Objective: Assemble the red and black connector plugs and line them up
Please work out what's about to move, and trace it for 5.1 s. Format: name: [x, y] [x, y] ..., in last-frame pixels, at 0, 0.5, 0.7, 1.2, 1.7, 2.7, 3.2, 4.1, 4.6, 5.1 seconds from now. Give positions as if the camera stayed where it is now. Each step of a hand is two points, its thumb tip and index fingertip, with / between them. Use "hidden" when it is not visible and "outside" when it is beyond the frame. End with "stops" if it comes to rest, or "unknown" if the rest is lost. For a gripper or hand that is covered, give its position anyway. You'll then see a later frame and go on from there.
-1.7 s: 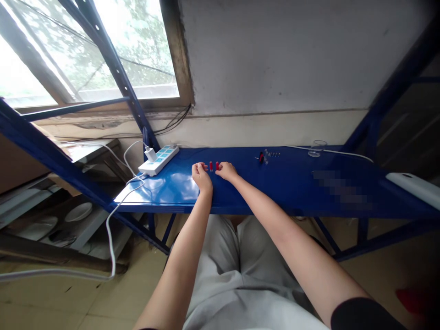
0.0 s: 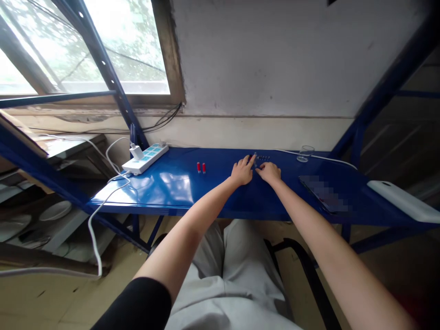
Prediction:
black connector plug: hidden hidden hidden [243, 166] [227, 167] [228, 168] [229, 167] [230, 172] stops
left hand: [251, 171]/[254, 156] [250, 166]/[252, 164] [248, 165]/[249, 166] [240, 167]/[240, 168] [225, 170]/[225, 170] [224, 170]/[223, 170] [225, 171]/[228, 165] [228, 172]/[227, 171] stops
right hand: [257, 169]/[260, 168] [255, 168]/[257, 167] [254, 168]/[257, 167] [254, 167]/[256, 167] [247, 166]/[249, 167] [240, 174]/[239, 175] [238, 175]/[238, 176] stops

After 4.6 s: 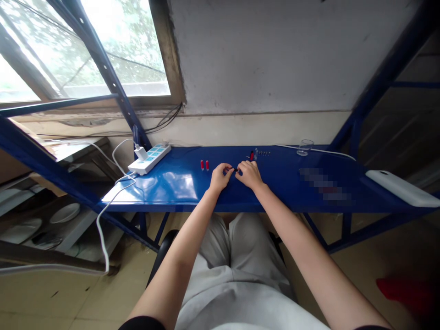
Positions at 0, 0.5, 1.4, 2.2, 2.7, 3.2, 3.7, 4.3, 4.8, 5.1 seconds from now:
black connector plug: [235, 169] [235, 169] [240, 164] [216, 164] stops
left hand: [233, 170]/[232, 168] [232, 169]/[232, 168] [219, 162]/[220, 163] [200, 164]/[203, 166] [199, 166]/[202, 167] [203, 166]/[206, 168] [221, 173]/[222, 177] stops
right hand: [239, 172]/[238, 172] [238, 171]/[238, 171] [238, 167]/[240, 168] [217, 168]/[218, 168] [215, 171]/[216, 170] [214, 171]/[215, 170] [227, 168]/[227, 167] [257, 162]/[259, 160] [247, 160]/[254, 158] [247, 158]/[253, 158]

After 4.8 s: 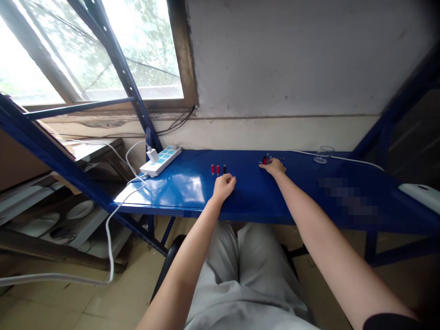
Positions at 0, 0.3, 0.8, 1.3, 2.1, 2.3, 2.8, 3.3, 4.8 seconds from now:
red connector plug: [265, 160] [266, 160] [268, 162] [263, 172] [245, 181] [242, 179] [242, 176] [243, 176] [236, 168]
left hand: [235, 178]/[235, 185] [235, 178]/[235, 185] [235, 178]/[235, 186] [245, 180]/[246, 175] [244, 181]/[246, 180] [239, 178]/[240, 177] [237, 175]/[237, 174] [237, 175]/[237, 174] [222, 172]/[225, 174]
right hand: [260, 166]/[267, 163] [260, 163]/[266, 164] [263, 165]/[267, 165] [259, 175]/[262, 175] [244, 183]/[245, 184] [243, 180]/[245, 182] [246, 179]/[246, 179] [247, 178]/[247, 179] [233, 173]/[234, 173]

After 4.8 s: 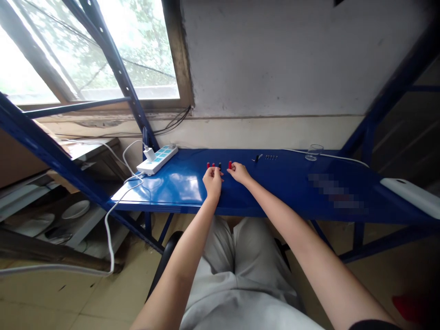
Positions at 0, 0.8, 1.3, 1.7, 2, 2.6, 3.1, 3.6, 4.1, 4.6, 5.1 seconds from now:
black connector plug: [256, 159] [256, 159] [256, 159] [255, 161] [254, 163] [251, 168] [244, 169] [237, 169] [238, 169] [242, 174] [237, 172]
silver metal plug insert: [261, 156] [261, 156] [261, 156] [261, 156] [261, 156] hidden hidden [257, 156] [247, 168] [245, 173] hidden
left hand: [217, 169]/[220, 171] [220, 170]/[223, 174] [232, 171]/[233, 174] [257, 166]/[258, 153] [256, 160]/[258, 155] [251, 170]/[251, 169] [243, 172]/[242, 170] [236, 172]/[234, 171] [236, 172]/[234, 172] [240, 175]/[238, 174] [235, 172]/[235, 167]
right hand: [228, 171]/[229, 170] [224, 173]/[227, 173] [240, 170]/[239, 169] [271, 161]/[268, 161] [268, 161]/[264, 159] [256, 157]/[256, 157] [255, 160]/[255, 159] [263, 155]/[261, 157] [253, 165]/[254, 169] [247, 169]/[248, 172] [238, 175]/[240, 174]

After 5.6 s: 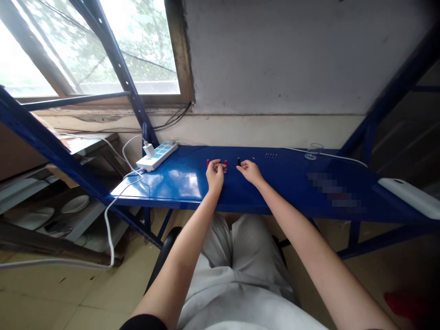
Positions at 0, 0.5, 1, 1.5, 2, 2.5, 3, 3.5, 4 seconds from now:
left hand: [221, 164]/[222, 162] [218, 164]/[219, 164] [219, 163]/[220, 166] [231, 169]/[232, 176] [231, 169]/[232, 177] [231, 169]/[232, 176] stops
right hand: [237, 167]/[240, 168] [232, 169]/[233, 168] [231, 170]/[233, 169] [247, 166]/[247, 167] [245, 170]/[243, 173] [244, 171]/[243, 174] [244, 171]/[243, 174] [233, 170]/[236, 169] [231, 168]/[233, 169]

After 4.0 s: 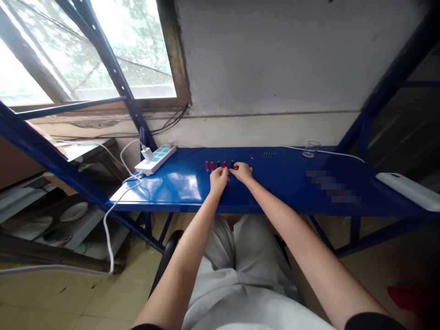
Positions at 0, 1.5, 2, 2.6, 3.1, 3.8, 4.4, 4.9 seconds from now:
left hand: [227, 168]/[228, 175] [236, 170]/[235, 166] [234, 168]/[234, 169] [231, 166]/[231, 178] [234, 168]/[232, 169] [228, 164]/[228, 174] [234, 167]/[232, 174] [230, 166]/[231, 170]
right hand: [230, 169]/[232, 170] [245, 163]/[243, 173] [245, 163]/[243, 174] [243, 164]/[242, 174] [245, 163]/[243, 173] [244, 164]/[244, 174] [252, 160]/[247, 170] [235, 172]/[235, 173]

